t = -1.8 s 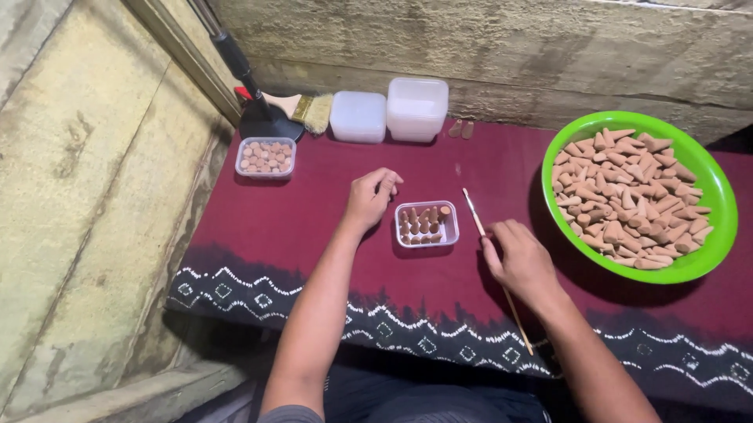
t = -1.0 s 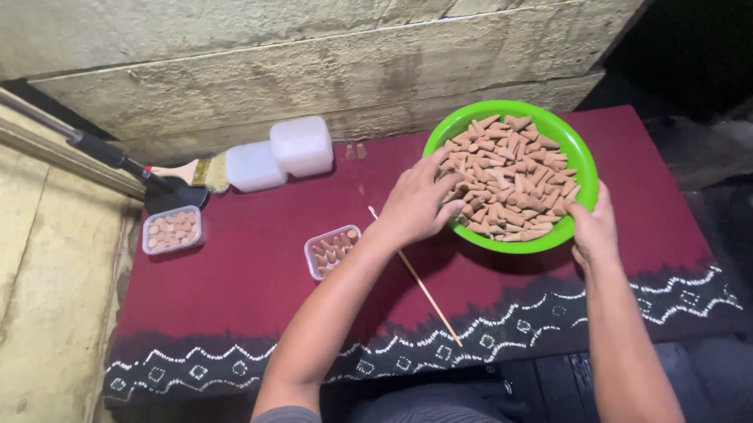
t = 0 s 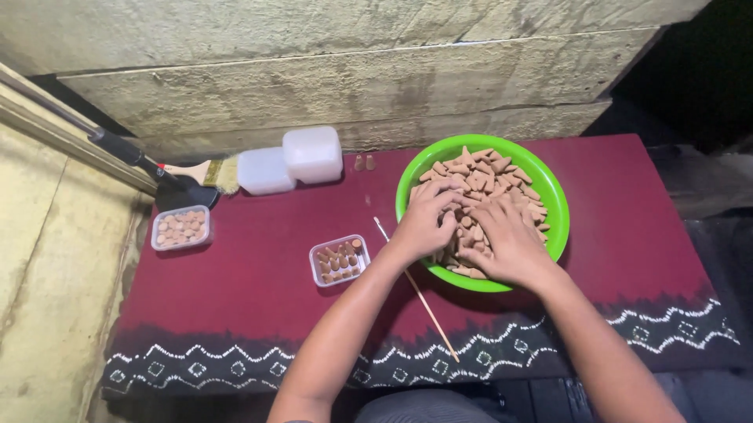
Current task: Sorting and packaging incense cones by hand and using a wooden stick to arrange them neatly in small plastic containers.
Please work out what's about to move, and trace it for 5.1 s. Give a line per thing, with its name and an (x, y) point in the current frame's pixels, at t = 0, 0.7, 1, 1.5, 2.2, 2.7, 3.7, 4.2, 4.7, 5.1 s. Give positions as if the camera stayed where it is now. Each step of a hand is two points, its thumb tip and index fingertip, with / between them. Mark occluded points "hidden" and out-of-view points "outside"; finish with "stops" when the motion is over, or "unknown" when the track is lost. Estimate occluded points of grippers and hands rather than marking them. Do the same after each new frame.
left hand: (455, 216)/(466, 206) (436, 190)/(455, 186) (409, 186)/(436, 177) (407, 185)/(442, 179) (405, 189)/(440, 187) (412, 185)/(444, 189) (411, 186)/(444, 194) (404, 184)/(438, 188) (411, 180)/(434, 182) (418, 186)/(429, 178)
right hand: (459, 256)/(470, 215) (468, 192)/(461, 177) (491, 167)/(493, 144) (444, 226)/(444, 205) (461, 236)/(476, 196) (465, 192)/(463, 166) (505, 211)/(514, 175) (444, 243)/(451, 200) (452, 208)/(451, 187) (475, 175)/(475, 156)

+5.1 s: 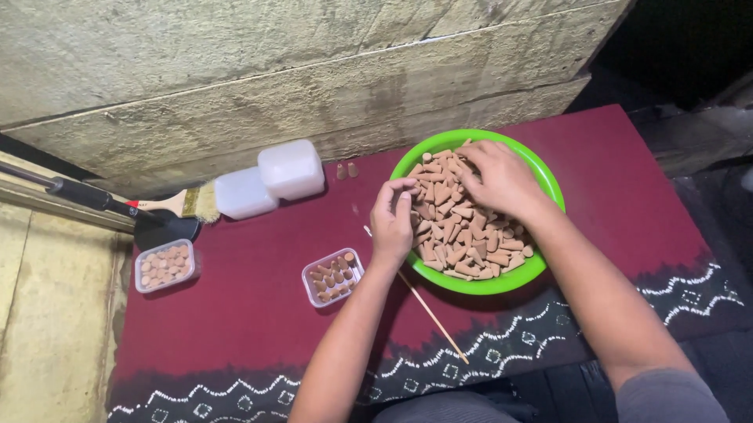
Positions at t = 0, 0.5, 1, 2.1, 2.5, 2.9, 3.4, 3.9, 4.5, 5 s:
left hand: (404, 194)/(413, 184) (408, 194)/(416, 182) (437, 206)/(445, 201) (462, 226)/(443, 185) (434, 209)/(431, 178) (435, 223)/(425, 197) (514, 277)/(527, 226) (485, 223)/(493, 202) (402, 207)/(408, 205) (425, 203)/(424, 194)
right hand: (461, 172)/(458, 152) (431, 250)/(424, 216) (468, 279)/(451, 260) (536, 256)/(517, 246) (538, 255)/(520, 246) (541, 257)/(521, 248) (546, 257)/(536, 236) (544, 257)/(538, 235) (541, 255)/(533, 235) (563, 227)/(549, 197)

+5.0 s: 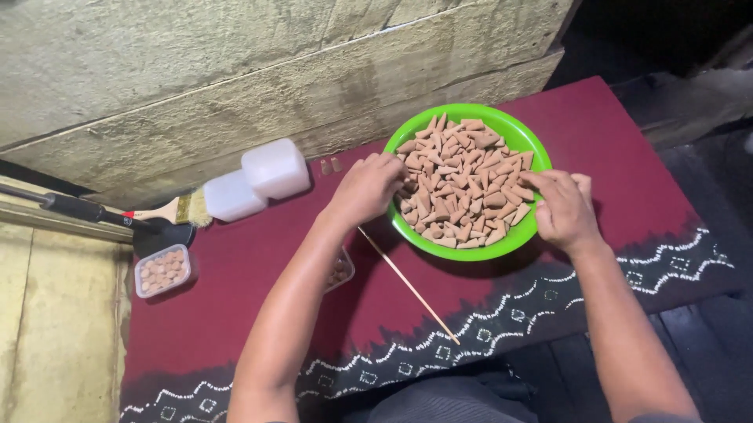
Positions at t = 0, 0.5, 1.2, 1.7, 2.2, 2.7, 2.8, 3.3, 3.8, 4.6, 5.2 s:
thin wooden stick brush: (401, 277) (403, 281) (370, 264) (376, 251) (379, 241) (377, 244) (377, 244) (382, 245) (380, 243) (376, 252) (375, 249)
brown incense cone: hidden (293, 195) (303, 211) (300, 208) (305, 204) stops
left hand: (403, 188)/(400, 179) (292, 193)/(291, 187) (297, 207)/(300, 200) (295, 205)/(299, 196) (302, 209)/(305, 199) (303, 208)/(306, 199) (302, 207)/(306, 198) (299, 208)/(304, 198) (301, 208)/(306, 198) stops
right hand: (542, 201)/(525, 172) (393, 281)/(382, 260) (352, 256)/(346, 241) (342, 236)/(332, 229) (349, 228)/(337, 217) (346, 227)/(337, 223) (342, 232)/(334, 230) (345, 232)/(338, 231) (347, 228)/(338, 224) (340, 239)/(331, 236) (339, 234)/(329, 229)

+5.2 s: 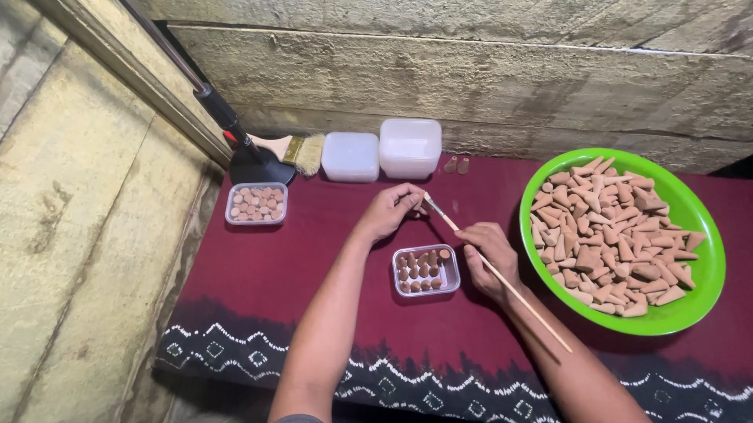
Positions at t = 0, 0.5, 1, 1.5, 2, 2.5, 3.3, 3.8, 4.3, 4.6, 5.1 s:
right hand: (468, 244)/(456, 235) (459, 252)/(447, 247) (469, 248)/(457, 239) (459, 252)/(447, 245) (468, 251)/(454, 242) (458, 254)/(446, 247) (466, 251)/(453, 241) (457, 253)/(446, 243) (458, 255)/(447, 246) (452, 259)/(442, 250) (472, 246)/(460, 234)

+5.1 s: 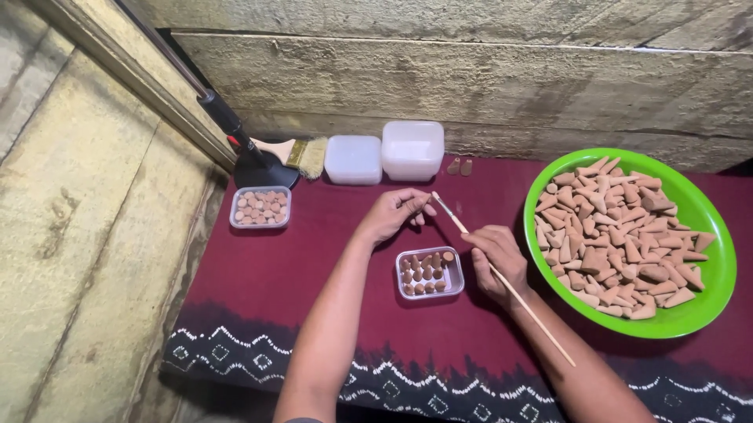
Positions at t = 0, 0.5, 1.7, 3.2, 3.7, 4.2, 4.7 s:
right hand: (475, 249)/(463, 236) (459, 259)/(448, 251) (463, 258)/(453, 247) (467, 256)/(456, 245) (472, 250)/(460, 238) (474, 256)/(463, 242) (461, 260)/(451, 251)

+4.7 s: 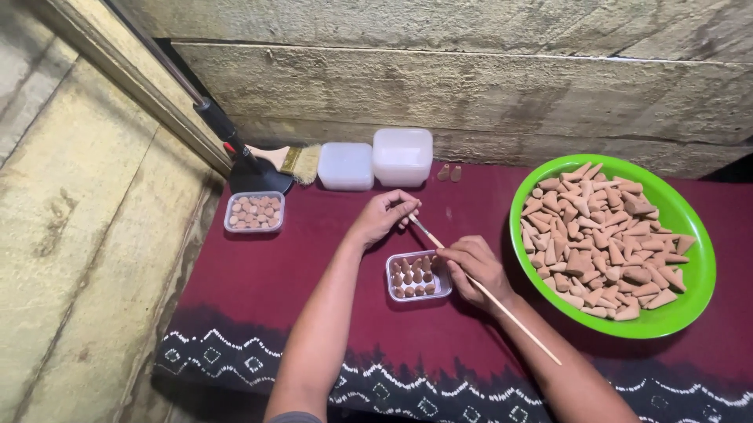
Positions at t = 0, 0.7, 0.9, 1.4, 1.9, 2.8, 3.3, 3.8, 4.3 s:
thin wooden stick brush: (484, 289) (486, 283) (488, 285) (489, 285) (486, 282) (492, 284) (494, 275) (494, 265) (499, 263)
left hand: (414, 203)/(418, 202) (414, 206)/(419, 203) (413, 203)/(419, 201) (414, 206)/(421, 198) (413, 206)/(421, 201) (414, 206)/(426, 199) (411, 209)/(416, 197) (422, 211)/(429, 198) (440, 275)/(444, 264)
right hand: (448, 261)/(439, 252) (460, 255)/(448, 243) (453, 257)/(442, 248) (453, 256)/(442, 248) (456, 254)/(445, 243) (457, 254)/(445, 245) (467, 245)/(456, 237) (464, 238)/(455, 230) (470, 236)/(459, 229)

